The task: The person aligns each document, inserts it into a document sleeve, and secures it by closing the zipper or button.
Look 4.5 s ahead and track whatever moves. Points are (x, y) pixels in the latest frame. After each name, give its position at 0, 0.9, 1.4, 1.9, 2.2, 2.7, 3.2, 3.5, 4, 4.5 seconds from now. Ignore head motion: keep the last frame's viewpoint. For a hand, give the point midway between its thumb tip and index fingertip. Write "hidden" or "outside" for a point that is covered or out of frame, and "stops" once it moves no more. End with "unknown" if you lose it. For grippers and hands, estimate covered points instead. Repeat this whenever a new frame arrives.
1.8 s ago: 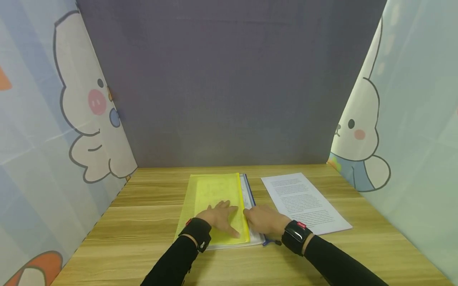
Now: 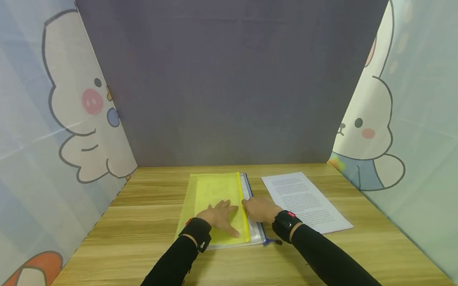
left hand: (238, 226) (239, 225) (238, 226) (239, 225) (238, 225) (229, 202) (229, 202) (229, 203) (229, 206) (229, 211)
right hand: (246, 214) (245, 209) (244, 206) (243, 204) (243, 204) (242, 205) (242, 205) (243, 205) (244, 208) (245, 213)

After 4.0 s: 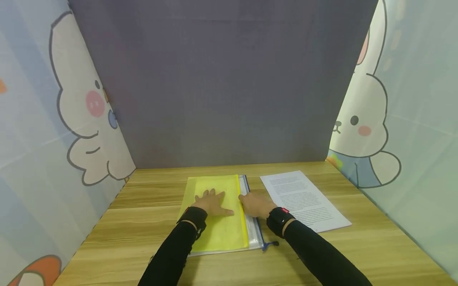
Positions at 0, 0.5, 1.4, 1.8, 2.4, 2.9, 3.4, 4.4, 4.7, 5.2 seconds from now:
yellow mesh zipper sleeve: (212, 211) (212, 215) (213, 221) stops
left hand: (227, 206) (227, 211) (230, 218) stops

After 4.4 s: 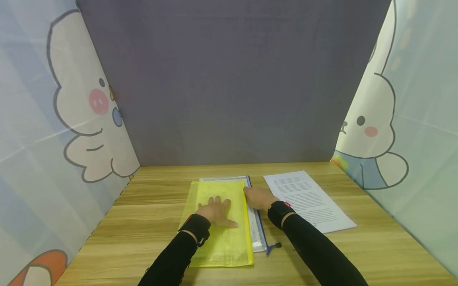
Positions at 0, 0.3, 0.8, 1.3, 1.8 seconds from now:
yellow mesh zipper sleeve: (216, 220) (216, 220) (216, 221) (218, 230) (219, 235)

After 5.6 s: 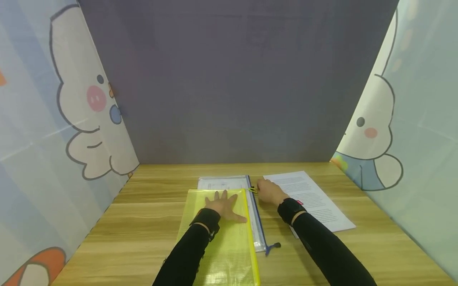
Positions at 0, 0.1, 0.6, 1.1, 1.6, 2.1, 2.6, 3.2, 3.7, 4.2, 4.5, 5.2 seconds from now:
printed white paper document: (306, 200) (306, 200) (306, 200) (306, 200) (306, 200) (306, 200) (306, 200) (305, 202) (304, 201) (297, 199) (292, 189) (273, 200)
left hand: (241, 211) (241, 211) (241, 219) (241, 226) (239, 224) (236, 224) (236, 223) (236, 224) (236, 225) (235, 225) (235, 224) (235, 221)
right hand: (259, 196) (257, 199) (252, 204) (251, 204) (251, 203) (279, 193) (327, 198) (329, 205) (328, 202) (315, 198) (313, 190) (293, 200)

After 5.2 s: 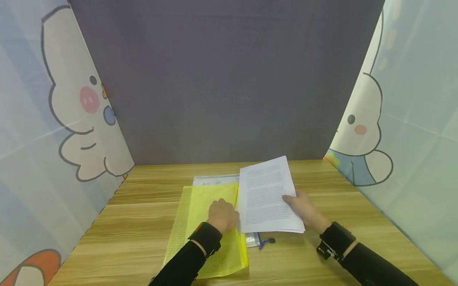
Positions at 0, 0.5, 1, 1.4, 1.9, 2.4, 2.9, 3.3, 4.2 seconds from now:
printed white paper document: (267, 198) (268, 205) (269, 213) (268, 215) (260, 217) (257, 218) (253, 218) (247, 218) (245, 218)
right hand: (286, 197) (282, 205) (283, 214) (282, 217) (274, 218) (272, 219) (266, 219) (260, 219) (269, 218)

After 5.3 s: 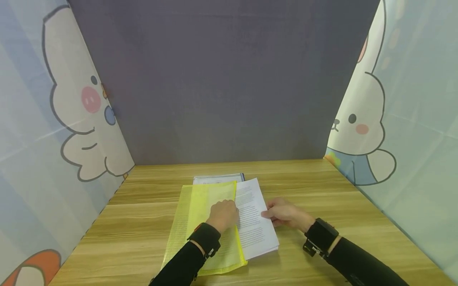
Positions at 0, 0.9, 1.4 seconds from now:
printed white paper document: (239, 219) (229, 221) (227, 221)
right hand: (262, 220) (251, 223) (251, 221)

